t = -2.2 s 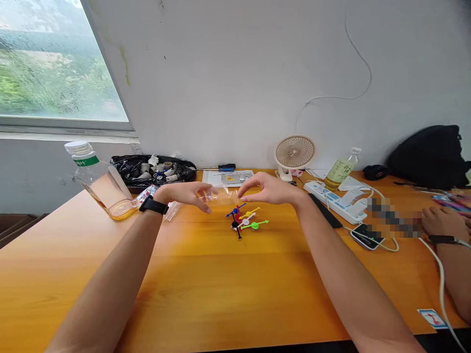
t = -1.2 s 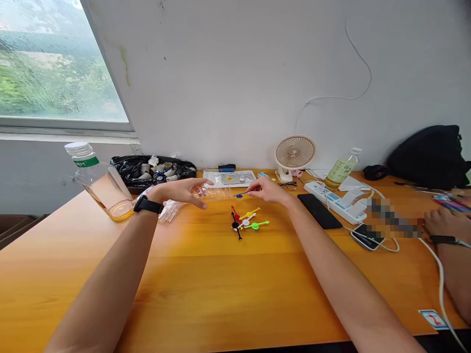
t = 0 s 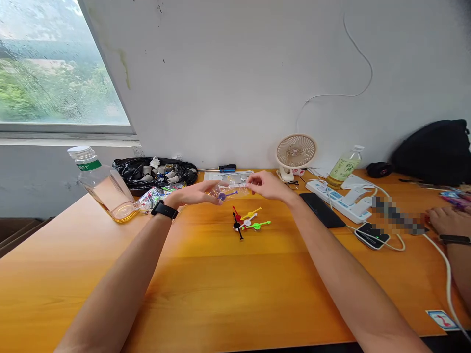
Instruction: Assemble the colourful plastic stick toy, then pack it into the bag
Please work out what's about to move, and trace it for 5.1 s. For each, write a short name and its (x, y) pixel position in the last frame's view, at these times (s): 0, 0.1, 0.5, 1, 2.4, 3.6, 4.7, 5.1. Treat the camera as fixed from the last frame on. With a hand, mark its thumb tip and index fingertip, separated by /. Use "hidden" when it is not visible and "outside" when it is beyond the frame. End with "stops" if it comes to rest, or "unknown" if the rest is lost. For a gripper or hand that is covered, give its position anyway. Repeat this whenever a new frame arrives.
small clear zip bag: (229, 190) (228, 190) (223, 180) (224, 184) (220, 192) (226, 193) (220, 197) (224, 196)
blue plastic stick piece: (222, 196) (221, 195) (212, 195) (207, 197) (209, 201) hidden hidden hidden
red plastic stick piece: (238, 216) (238, 216) (238, 215) (252, 172) (212, 199) hidden hidden hidden
yellow plastic stick piece: (250, 214) (250, 214) (250, 214) (250, 214) (251, 215) (228, 198) (219, 195) (224, 195)
left hand: (223, 203)/(231, 186) (222, 201)/(229, 187) (220, 186)/(227, 178) (217, 192)/(223, 183) (220, 195)/(225, 187) (228, 193)/(236, 186) (227, 197)/(226, 189) (231, 200)/(229, 195)
right hand: (246, 186)/(248, 190) (244, 198)/(244, 200) (233, 214)/(230, 210) (258, 165)/(259, 165) (258, 214)/(259, 212) (237, 189)/(238, 191) (250, 217)/(247, 214) (246, 225)/(246, 222)

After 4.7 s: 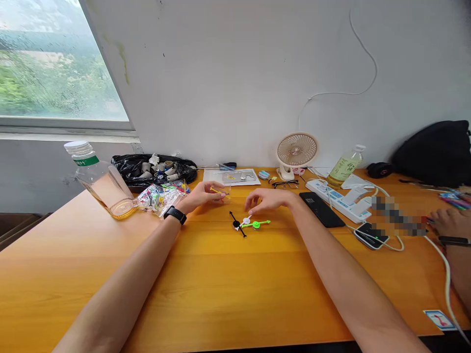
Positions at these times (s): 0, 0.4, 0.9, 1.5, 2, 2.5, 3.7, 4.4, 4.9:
small clear zip bag: (219, 195) (223, 194) (223, 195) (224, 195) (226, 193) (231, 184) (234, 184) (228, 179) (223, 191)
white plastic stick piece: (247, 221) (245, 217) (253, 213) (255, 211) (244, 176) (241, 174) (242, 181) hidden hidden
left hand: (226, 195)/(225, 187) (230, 198)/(228, 192) (229, 199)/(227, 192) (230, 201)/(228, 192) (231, 197)/(229, 190) (236, 199)/(233, 189) (238, 201)/(237, 190) (233, 190)/(228, 181) (229, 198)/(227, 190)
right hand: (249, 215)/(246, 212) (245, 223)/(245, 220) (252, 216)/(248, 213) (263, 211)/(249, 208) (250, 177)/(251, 179) (245, 167)/(244, 170) (246, 175)/(247, 165) (247, 165)/(251, 171) (229, 212)/(224, 208)

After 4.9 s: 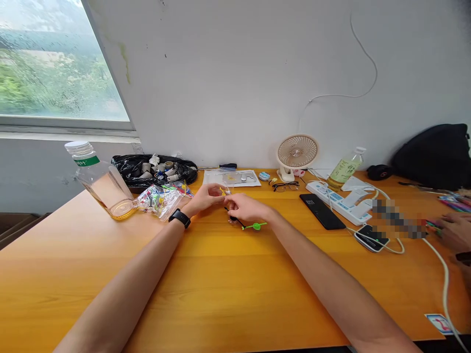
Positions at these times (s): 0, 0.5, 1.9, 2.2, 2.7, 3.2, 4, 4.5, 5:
small clear zip bag: (224, 192) (232, 200) (228, 198) (229, 200) (230, 203) (229, 203) (230, 203) (230, 204) (230, 200)
yellow plastic stick piece: (223, 191) (232, 202) stops
black plastic stick piece: (233, 218) (250, 163) (227, 195) (229, 198) (231, 201) (230, 200) (231, 201) (231, 203) (230, 199)
green plastic stick piece: (257, 227) (257, 227) (257, 227) (257, 227) (257, 227) (260, 229) (236, 182) (237, 200) (237, 203)
left hand: (229, 199)/(228, 191) (239, 212)/(239, 201) (228, 176)/(230, 177) (223, 181)/(226, 187) (221, 187)/(220, 189) (227, 189)/(227, 191) (230, 191)/(229, 194) (228, 191)/(230, 194) (227, 185)/(224, 186)
right hand: (229, 214)/(224, 210) (254, 154)/(260, 153) (227, 186)/(228, 188) (237, 193)/(237, 192) (237, 187)/(240, 187) (252, 235)/(249, 228) (240, 177)/(237, 180) (238, 189)/(236, 195) (244, 189)/(241, 192)

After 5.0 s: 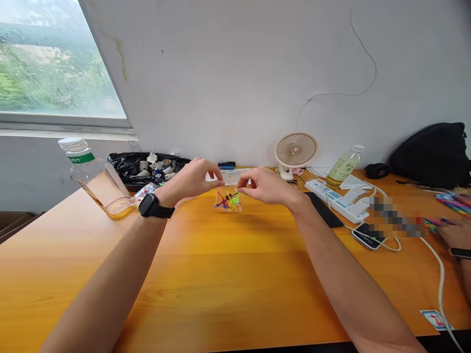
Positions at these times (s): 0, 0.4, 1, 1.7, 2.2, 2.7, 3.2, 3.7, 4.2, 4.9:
small clear zip bag: (228, 198) (229, 201) (233, 200) (233, 219) (236, 244) (233, 248) (236, 246) (236, 248) (237, 259) (232, 247)
blue plastic stick piece: hidden hidden hidden (230, 233) (234, 265) (228, 268) (234, 266) (234, 270) (235, 280) (228, 268)
red plastic stick piece: (223, 200) (224, 205) hidden hidden hidden hidden hidden hidden hidden (227, 259)
yellow plastic stick piece: (231, 204) (233, 208) (238, 206) (236, 225) (239, 252) (236, 257) (239, 254) (240, 257) (241, 266) (234, 255)
white plastic stick piece: hidden hidden hidden (244, 225) (248, 253) (244, 257) (248, 253) (249, 257) (250, 266) (242, 255)
black plastic stick piece: (228, 197) (231, 201) (233, 201) (231, 217) (233, 243) (230, 247) (233, 245) (234, 248) (234, 256) (228, 247)
green plastic stick piece: (235, 201) (236, 208) (241, 201) (239, 217) (243, 243) (240, 248) (243, 245) (244, 249) (245, 257) (238, 246)
left hand: (225, 184)/(223, 185) (224, 190)/(225, 192) (227, 179)/(223, 176) (245, 202)/(244, 205) (230, 217)/(230, 214) (226, 213)/(227, 214) (223, 217)/(224, 217) (230, 220)/(223, 212) (241, 226)/(237, 232) (230, 217)/(226, 222)
right hand: (242, 187)/(240, 190) (237, 202)/(234, 202) (244, 178)/(244, 180) (242, 196)/(244, 196) (246, 219)/(243, 214) (246, 218)/(242, 220) (252, 218)/(245, 218) (247, 218)/(241, 214) (241, 224)/(239, 229) (247, 218)/(246, 219)

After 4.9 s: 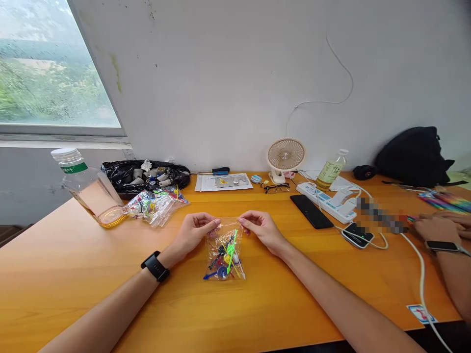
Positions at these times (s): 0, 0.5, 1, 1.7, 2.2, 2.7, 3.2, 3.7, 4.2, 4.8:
small clear zip bag: (225, 251) (226, 268) (227, 255) (226, 254) (227, 251) (231, 248) (228, 251) (232, 262) (227, 252) (227, 246)
blue plastic stick piece: (222, 273) (223, 289) (224, 275) (223, 273) (224, 270) (228, 264) (224, 267) (228, 276) (224, 271) (225, 259)
red plastic stick piece: (221, 264) (222, 277) (222, 265) (221, 263) (222, 261) hidden hidden hidden hidden hidden
yellow plastic stick piece: (227, 259) (231, 274) (230, 261) (229, 259) (230, 258) (234, 252) (231, 255) (234, 265) (230, 258) (230, 248)
white plastic stick piece: (235, 259) (239, 275) (238, 262) (237, 260) (237, 258) (242, 253) (240, 256) (243, 264) (238, 257) (237, 248)
black plastic stick piece: (222, 251) (225, 263) (224, 254) (224, 251) (224, 250) (228, 245) (225, 247) (229, 255) (224, 250) (223, 242)
green plastic stick piece: (231, 250) (235, 263) (233, 252) (233, 251) (233, 249) (237, 243) (235, 247) (239, 255) (233, 249) (232, 241)
left hand: (223, 222)/(220, 226) (228, 231)/(225, 236) (223, 226)/(220, 228) (224, 228)/(221, 224) (220, 225)/(219, 227) (220, 225)/(220, 224) (225, 230)/(222, 224) (229, 235)/(231, 234) (221, 229)/(219, 234) (221, 226)/(219, 229)
right hand: (239, 221)/(239, 223) (232, 231)/(232, 234) (236, 226)/(234, 225) (238, 222)/(236, 221) (237, 226)/(234, 223) (247, 222)/(238, 221) (242, 224)/(236, 221) (230, 235)/(232, 238) (239, 229)/(234, 226) (243, 226)/(235, 226)

